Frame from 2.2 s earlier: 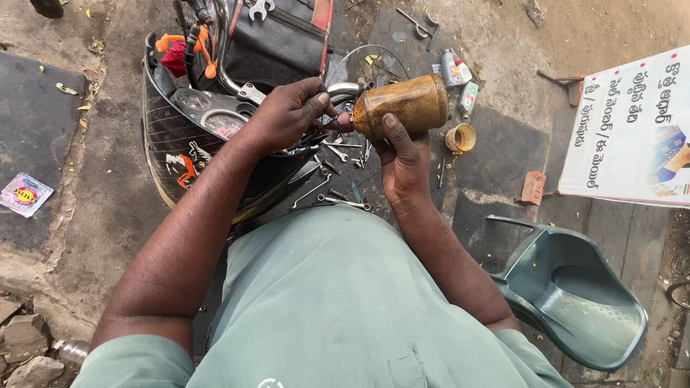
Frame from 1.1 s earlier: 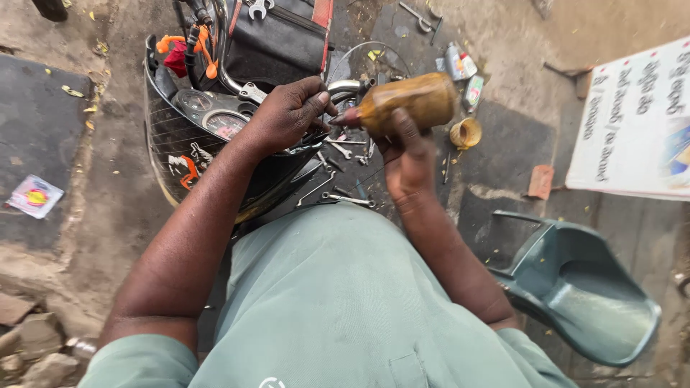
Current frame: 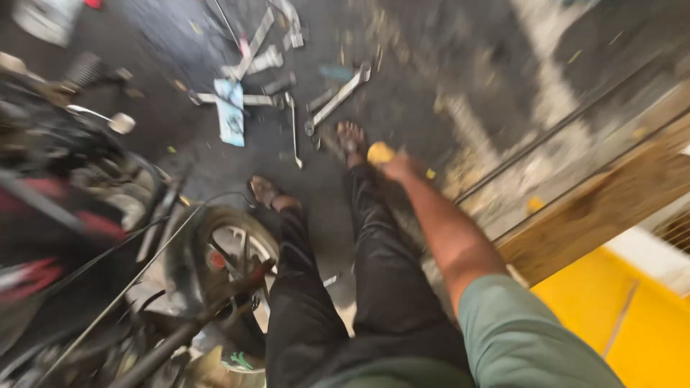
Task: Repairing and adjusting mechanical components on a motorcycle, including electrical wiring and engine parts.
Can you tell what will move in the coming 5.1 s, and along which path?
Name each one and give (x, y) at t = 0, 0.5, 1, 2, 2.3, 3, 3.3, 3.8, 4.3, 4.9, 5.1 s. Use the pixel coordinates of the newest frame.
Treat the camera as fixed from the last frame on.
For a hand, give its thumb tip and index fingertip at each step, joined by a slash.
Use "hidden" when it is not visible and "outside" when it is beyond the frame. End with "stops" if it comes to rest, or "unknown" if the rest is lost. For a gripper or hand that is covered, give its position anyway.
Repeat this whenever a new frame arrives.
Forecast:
yellow oil bottle with red nozzle: (381, 154) (366, 76) (313, 165) hidden hidden hidden hidden hidden hidden hidden hidden
right hand: (375, 166)/(403, 150) (366, 101)/(380, 78) (285, 200)/(283, 186) outside outside outside outside outside outside outside outside

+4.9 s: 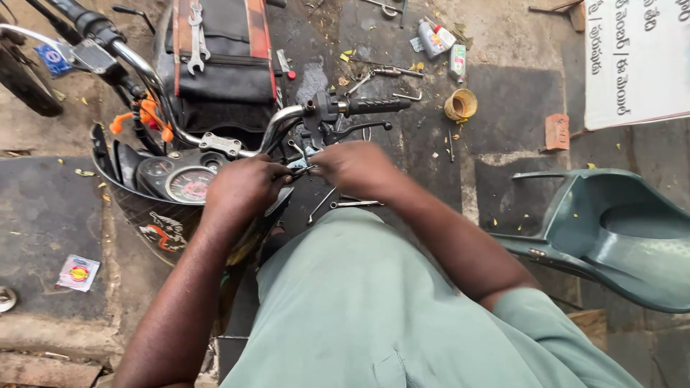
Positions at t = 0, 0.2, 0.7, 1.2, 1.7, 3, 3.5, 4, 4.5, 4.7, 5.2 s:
thin steel clutch cable: (302, 169) (323, 150) (309, 164) (341, 160) (360, 161) (352, 146) (338, 145) (329, 153) (336, 156) (339, 165) (353, 175)
left hand: (289, 181)/(283, 175) (286, 178)/(283, 171) (289, 179)/(284, 173) (326, 176)/(321, 169) (362, 181)/(352, 180) (356, 153)/(347, 149) (336, 152)/(327, 149) (320, 159)/(313, 158) (323, 163)/(320, 162) (335, 167)/(329, 167) (352, 173)/(340, 181)
right hand: (325, 170)/(325, 160) (354, 153)/(354, 150) (344, 164)/(338, 162) (362, 160)/(358, 152) (361, 140)/(356, 139) (359, 135)/(358, 132) (347, 140)/(352, 137) (346, 148)/(348, 146) (355, 157)/(352, 160) (366, 162)/(361, 166) (381, 188)/(377, 189)

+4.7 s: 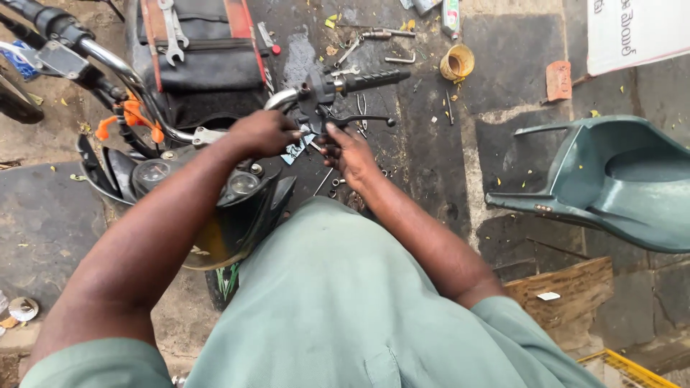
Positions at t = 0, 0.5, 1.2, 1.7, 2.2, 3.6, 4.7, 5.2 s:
thin steel clutch cable: (304, 134) (323, 140) (308, 118) (308, 97) (279, 97) (162, 97) hidden hidden
left hand: (299, 137)/(293, 137) (321, 139)/(310, 149) (302, 121)/(298, 126) (305, 100)/(295, 106) (264, 120)/(252, 104) outside (223, 365)/(230, 363) outside/(253, 385)
right hand: (331, 127)/(328, 131) (353, 153)/(350, 153) (384, 162)/(379, 164) (389, 151)/(384, 151) (386, 155)/(382, 155) (345, 101)/(339, 112) (282, 189)/(287, 185) (195, 194)/(199, 184)

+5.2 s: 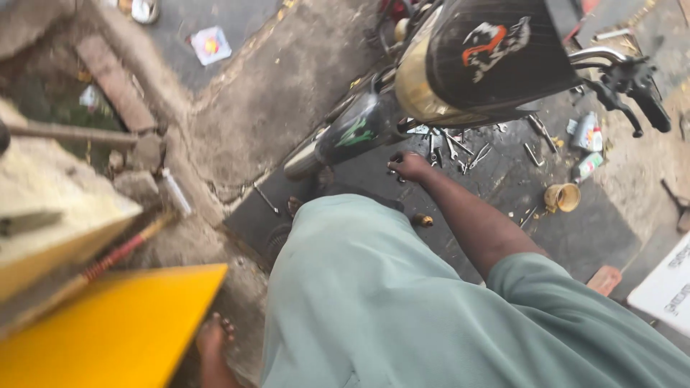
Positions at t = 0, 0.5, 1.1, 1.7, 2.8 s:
red cloth rag: (397, 9) (397, 9) (397, 9) (397, 9) outside
left hand: (215, 307)/(227, 317) (182, 217)/(188, 224) outside outside outside
right hand: (389, 167)/(394, 161) (381, 157)/(389, 159) (325, 155)/(335, 162) (371, 103)/(378, 114) outside

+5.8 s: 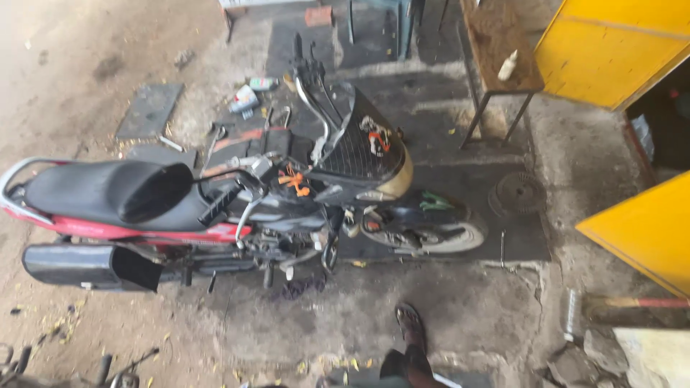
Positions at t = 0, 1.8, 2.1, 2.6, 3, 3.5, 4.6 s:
red cloth rag: hidden hidden outside outside outside (238, 387) (247, 304)

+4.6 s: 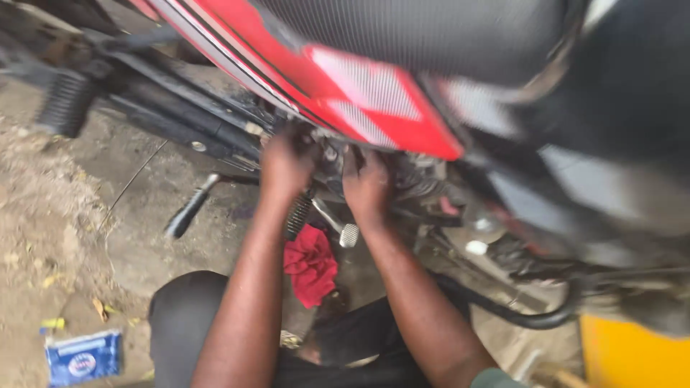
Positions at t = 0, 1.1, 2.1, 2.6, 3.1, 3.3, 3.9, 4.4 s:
thin steel clutch cable: hidden (331, 149) (337, 147) (328, 147) (288, 161) (285, 162) (314, 148) (330, 139)
left hand: (315, 144)/(306, 127) (318, 161)/(321, 158) (333, 141)/(323, 129) (333, 123)/(333, 128) (326, 125)/(328, 126) (334, 126)/(332, 128) stops
right hand: (346, 147)/(352, 139) (360, 160)/(366, 153) (339, 198)/(354, 179) (325, 167)/(336, 167) (290, 176)/(303, 162) (306, 183)/(297, 168) (314, 180)/(300, 168) (384, 167)/(386, 146)

